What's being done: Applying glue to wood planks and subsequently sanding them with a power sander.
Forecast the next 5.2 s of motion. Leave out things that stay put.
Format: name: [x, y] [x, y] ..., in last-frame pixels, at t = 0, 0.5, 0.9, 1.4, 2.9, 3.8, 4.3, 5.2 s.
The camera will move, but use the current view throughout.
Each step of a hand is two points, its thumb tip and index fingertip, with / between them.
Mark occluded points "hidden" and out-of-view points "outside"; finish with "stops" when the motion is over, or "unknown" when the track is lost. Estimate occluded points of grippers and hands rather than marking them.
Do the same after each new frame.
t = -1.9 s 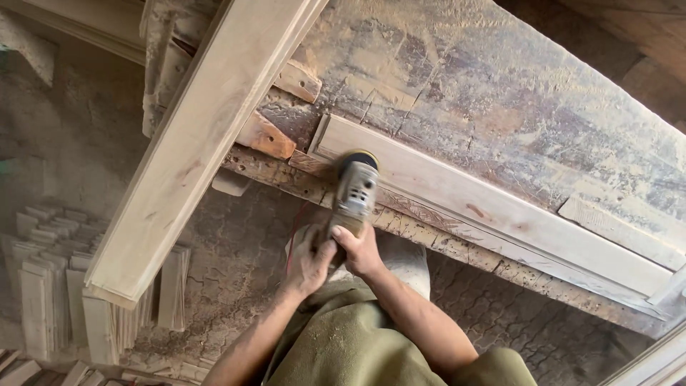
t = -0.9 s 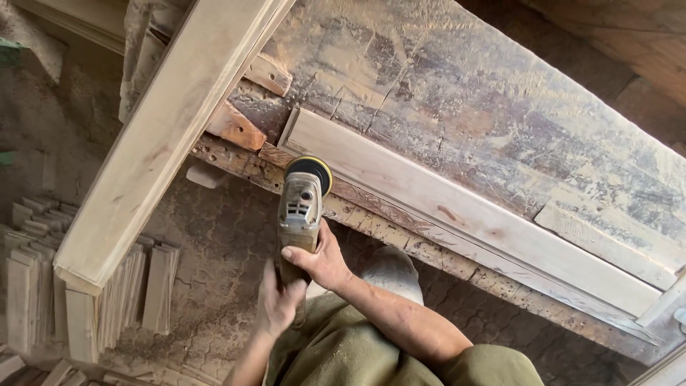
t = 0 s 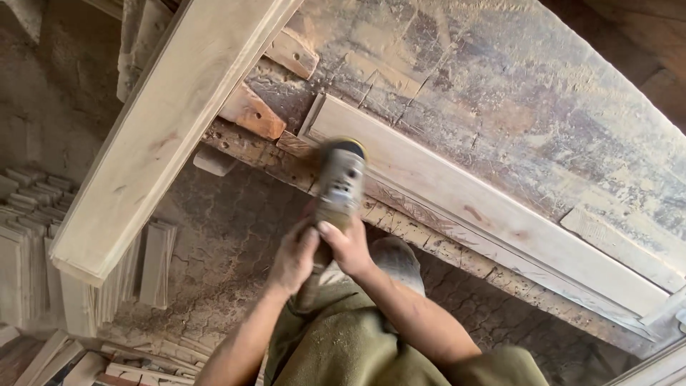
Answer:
olive power sander with red cord: [333, 210] [370, 230] [310, 203] [392, 246] [470, 270] [548, 306] [348, 192] [623, 335]
left hand: [334, 229]/[341, 222] [375, 242]/[375, 240] [301, 226]/[318, 224] [379, 263]/[383, 251] [459, 286]/[449, 276] [567, 329]/[533, 322] [342, 214]/[339, 205] [646, 357]/[614, 345]
right hand: [314, 222]/[318, 209] [354, 239]/[358, 224] [286, 220]/[300, 200] [379, 257]/[386, 242] [470, 282]/[469, 264] [537, 309]/[525, 300] [328, 205]/[335, 187] [612, 331]/[606, 320]

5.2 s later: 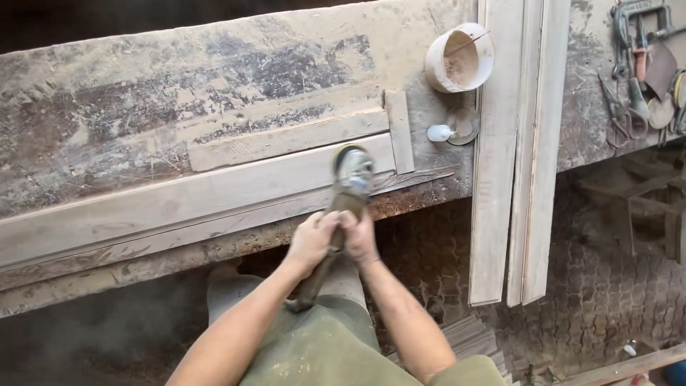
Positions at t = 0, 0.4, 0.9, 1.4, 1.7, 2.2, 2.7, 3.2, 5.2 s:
olive power sander with red cord: [345, 208] [281, 212] outside [50, 285] [285, 217] [265, 227] outside [225, 258] hidden
long pale wooden plank: [171, 204] [171, 204] [171, 204] [171, 204] [171, 204] [171, 204] [171, 204] [171, 204] [23, 365]
left hand: [349, 215]/[345, 223] [277, 221]/[276, 240] outside [39, 300]/[81, 292] [277, 244]/[283, 235] [261, 238]/[260, 255] outside [217, 277]/[225, 276] [109, 284]/[101, 282]
right hand: [338, 211]/[340, 203] [280, 214]/[287, 231] outside [32, 303]/[70, 273] [272, 220]/[279, 219] [268, 233]/[269, 249] outside [220, 269]/[222, 260] unknown

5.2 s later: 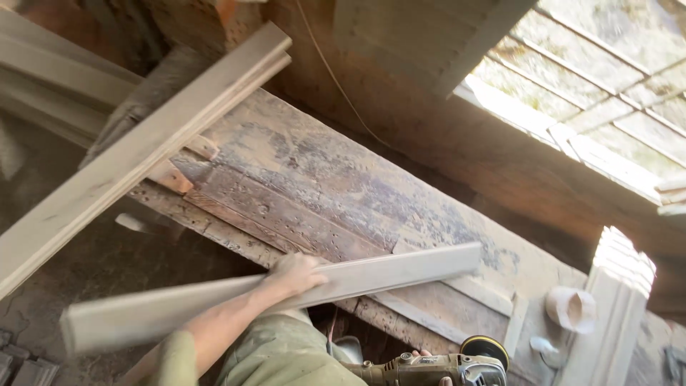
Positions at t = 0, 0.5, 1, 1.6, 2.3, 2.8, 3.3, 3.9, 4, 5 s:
olive power sander with red cord: hidden hidden [397, 354] [404, 313] [363, 319] [341, 322] outside outside outside [334, 364]
long pale wooden plank: [284, 292] [169, 199] [180, 127] hidden hidden hidden hidden [218, 275] [218, 275] hidden
long pale wooden plank: [595, 327] [595, 327] [595, 327] [595, 327] [592, 363] outside [542, 345] [357, 273] [353, 263] [458, 279]
left hand: [328, 281]/[311, 274] [168, 189]/[156, 204] [187, 161]/[161, 142] [382, 334]/[401, 304] unknown

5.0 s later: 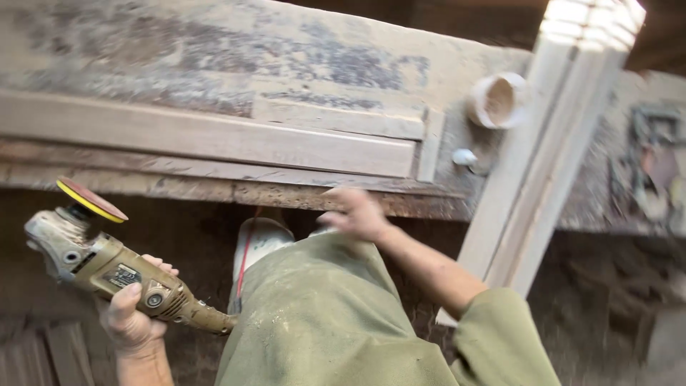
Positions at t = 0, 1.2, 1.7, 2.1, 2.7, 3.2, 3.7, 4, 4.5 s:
olive power sander with red cord: [123, 279] [546, 363] [592, 207] [590, 176] [581, 193] stops
power sander wrapped in yellow cord: hidden hidden hidden hidden hidden hidden hidden [347, 167] [343, 199]
left hand: [133, 290]/[143, 256] [305, 262]/[283, 251] [317, 301]/[292, 297] [314, 347]/[292, 345] [283, 353]/[269, 348] outside outside outside outside
right hand: [324, 217]/[323, 197] outside [554, 262]/[554, 270] [556, 234]/[580, 233] [405, 337]/[405, 321] [390, 325]/[397, 311] [350, 240]/[356, 237] [359, 163]/[354, 162] [355, 197]/[355, 207]

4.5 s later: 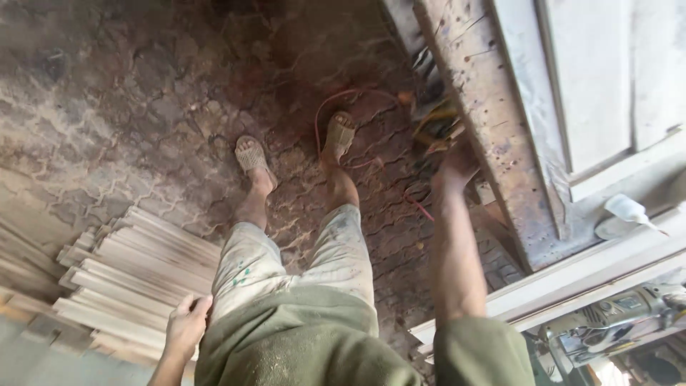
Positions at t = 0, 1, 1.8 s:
power sander wrapped in yellow cord: [442, 123] outside outside
left hand: [207, 298]/[209, 305] outside/[190, 368] outside
right hand: [458, 135]/[440, 143] outside outside

